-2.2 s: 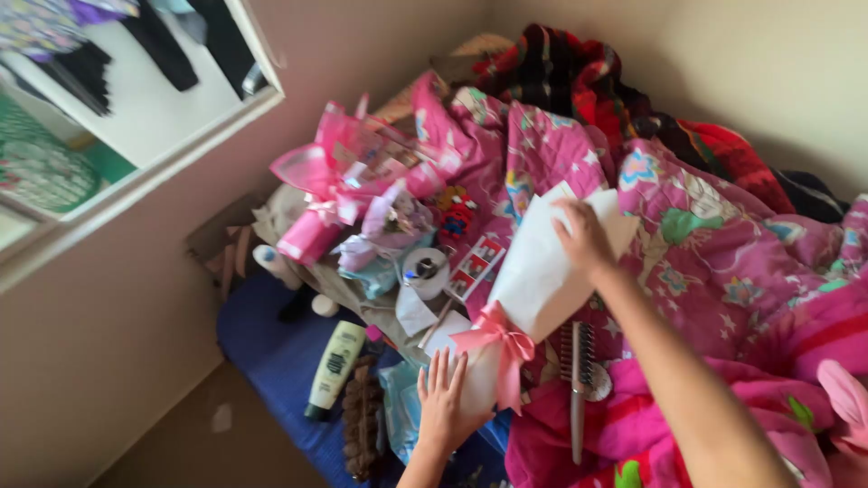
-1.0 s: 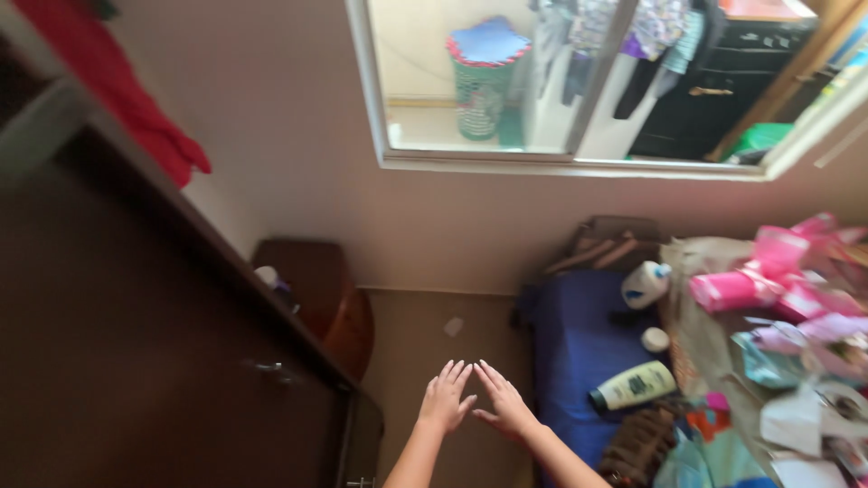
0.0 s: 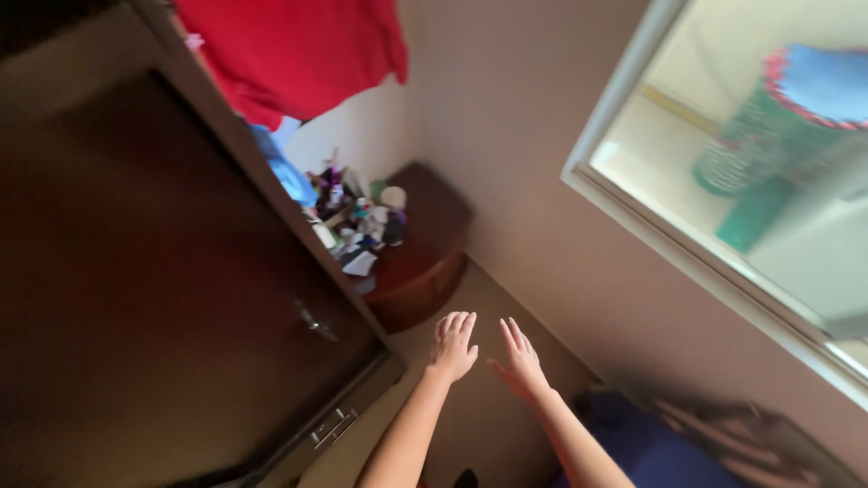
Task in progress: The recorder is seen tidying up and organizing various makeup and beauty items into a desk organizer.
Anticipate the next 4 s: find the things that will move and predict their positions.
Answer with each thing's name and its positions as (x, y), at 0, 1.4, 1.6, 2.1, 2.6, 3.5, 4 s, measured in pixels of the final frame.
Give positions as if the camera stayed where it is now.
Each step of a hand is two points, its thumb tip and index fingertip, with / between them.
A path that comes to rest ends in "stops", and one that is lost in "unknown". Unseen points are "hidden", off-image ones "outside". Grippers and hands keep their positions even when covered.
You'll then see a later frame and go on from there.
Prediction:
dark jar with black lid: (393, 233) (393, 233) (393, 233) (393, 233) (380, 232) (397, 269) (389, 256)
small shiny purple bottle: hidden hidden (393, 225) (393, 225) (393, 225) (393, 217) (404, 255)
left hand: (477, 346)/(472, 312) (411, 269)/(392, 249) (399, 265)/(381, 249) (392, 255)/(382, 248) (403, 280)/(389, 273) (409, 261)/(389, 264) (404, 252)/(382, 249)
right hand: (488, 364)/(502, 319) (423, 273)/(411, 246) (411, 268)/(400, 242) (392, 250)/(392, 234) (373, 238)/(380, 218) (381, 205)/(391, 214) (407, 246)/(409, 246)

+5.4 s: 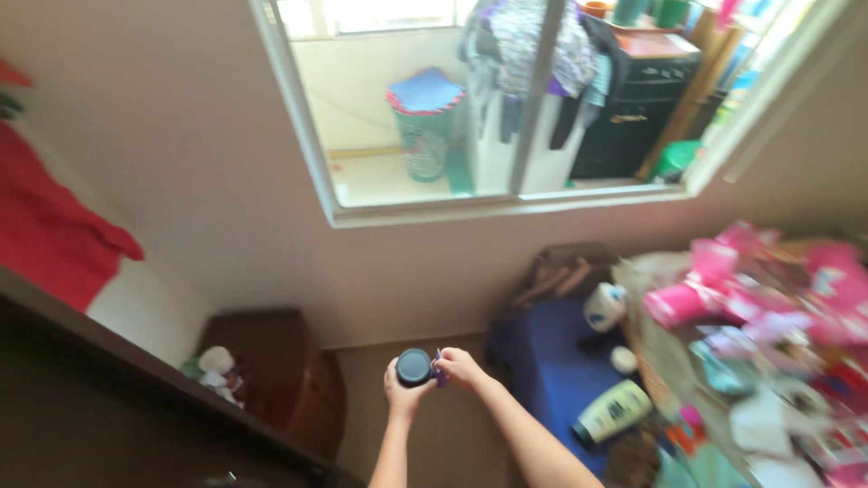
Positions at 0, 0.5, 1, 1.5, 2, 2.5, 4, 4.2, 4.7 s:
dark jar with black lid: (414, 367) (556, 454) outside outside outside outside outside stops
small shiny purple bottle: (441, 370) (577, 482) outside outside outside outside hidden hidden outside
left hand: (434, 380)/(401, 357) (585, 485)/(558, 443) outside outside outside outside outside outside outside
right hand: (434, 362)/(433, 365) (583, 470)/(586, 475) outside outside outside outside outside outside outside

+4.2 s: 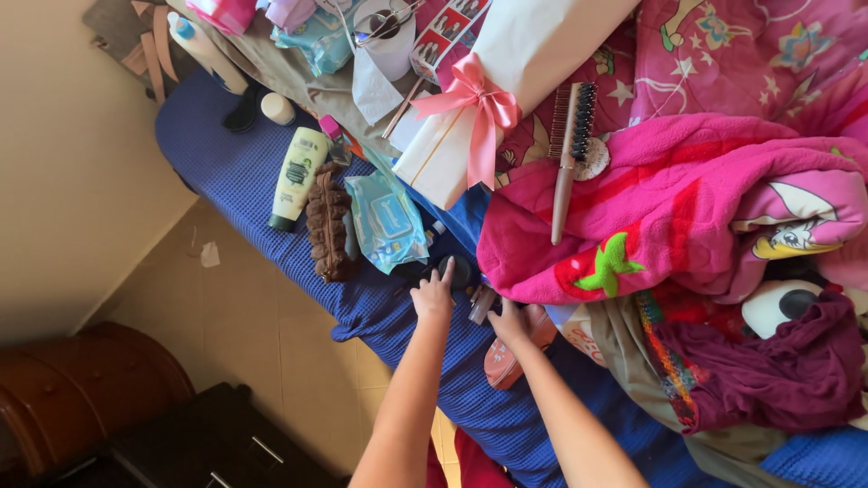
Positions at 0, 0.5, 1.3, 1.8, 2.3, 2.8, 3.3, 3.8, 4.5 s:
left hand: (450, 302)/(451, 256) (436, 295)/(448, 255) (323, 403)/(309, 363) (214, 455)/(161, 439) (137, 460)/(88, 439) (49, 388)/outside outside outside outside
right hand: (486, 311)/(499, 281) (491, 306)/(492, 295) (414, 337)/(415, 339) (225, 453)/(181, 409) outside/(39, 467) (50, 390)/outside outside outside outside

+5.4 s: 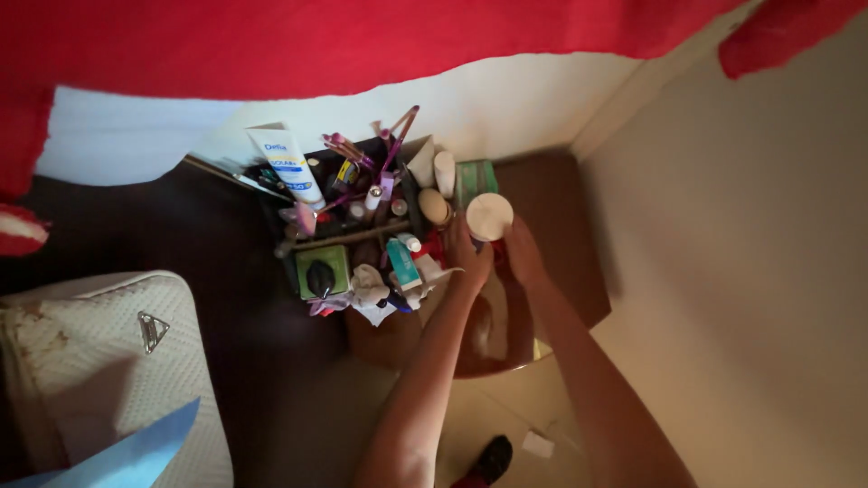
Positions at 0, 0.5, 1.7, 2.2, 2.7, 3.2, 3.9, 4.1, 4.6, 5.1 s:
round jar with white lid: (490, 217) (532, 248) (589, 455) outside outside outside outside outside hidden hidden
green plastic packet: (476, 180) (476, 180) (587, 397) outside outside outside outside outside outside hidden
left hand: (488, 241)/(464, 209) (489, 229)/(478, 205) (551, 421)/(548, 384) outside outside outside outside outside outside outside
right hand: (505, 228)/(500, 217) (546, 243)/(547, 240) (630, 474)/(599, 435) outside outside outside outside outside outside outside

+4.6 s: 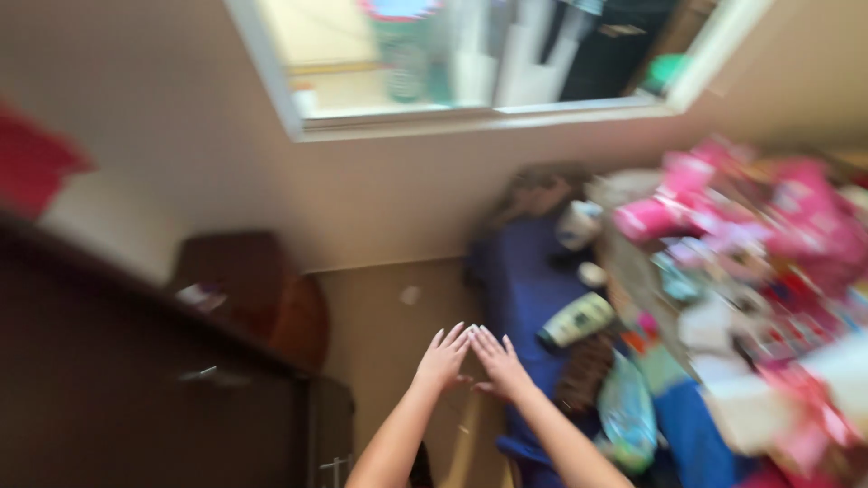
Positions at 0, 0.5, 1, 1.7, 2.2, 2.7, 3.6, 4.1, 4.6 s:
red and purple ribbon bundle: (202, 304) (202, 304) (202, 304) (202, 304) (202, 304) (212, 305) (234, 313) (242, 295) (237, 297)
left hand: (468, 379)/(467, 333) (336, 299)/(324, 270) (304, 260)/(287, 245) (259, 276)/(237, 270) (258, 284)/(259, 284) (249, 316)/(248, 320) (242, 311)/(242, 314) (243, 303)/(243, 305) (240, 296)/(243, 296)
right hand: (477, 388)/(472, 334) (347, 307)/(329, 263) (305, 251)/(269, 228) (273, 251)/(237, 248) (251, 279)/(228, 274) (200, 292)/(186, 288) (221, 303)/(217, 299) (218, 282)/(215, 282) (215, 276)/(213, 284)

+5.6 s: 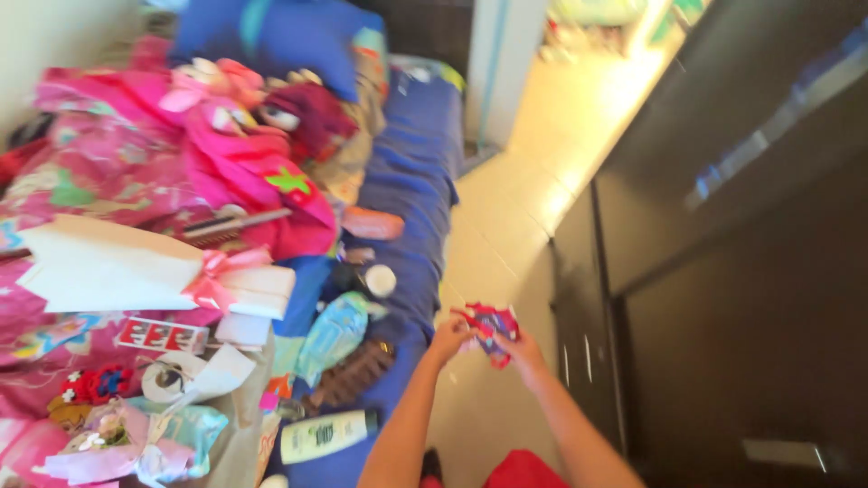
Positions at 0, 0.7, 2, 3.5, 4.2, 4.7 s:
red and purple ribbon bundle: (491, 329) (447, 202) (356, 203) hidden hidden hidden
left hand: (477, 331)/(470, 326) (439, 203)/(436, 207) (363, 198)/(347, 202) outside outside outside
right hand: (497, 335)/(496, 327) (458, 196)/(455, 197) (380, 202)/(367, 189) outside outside outside

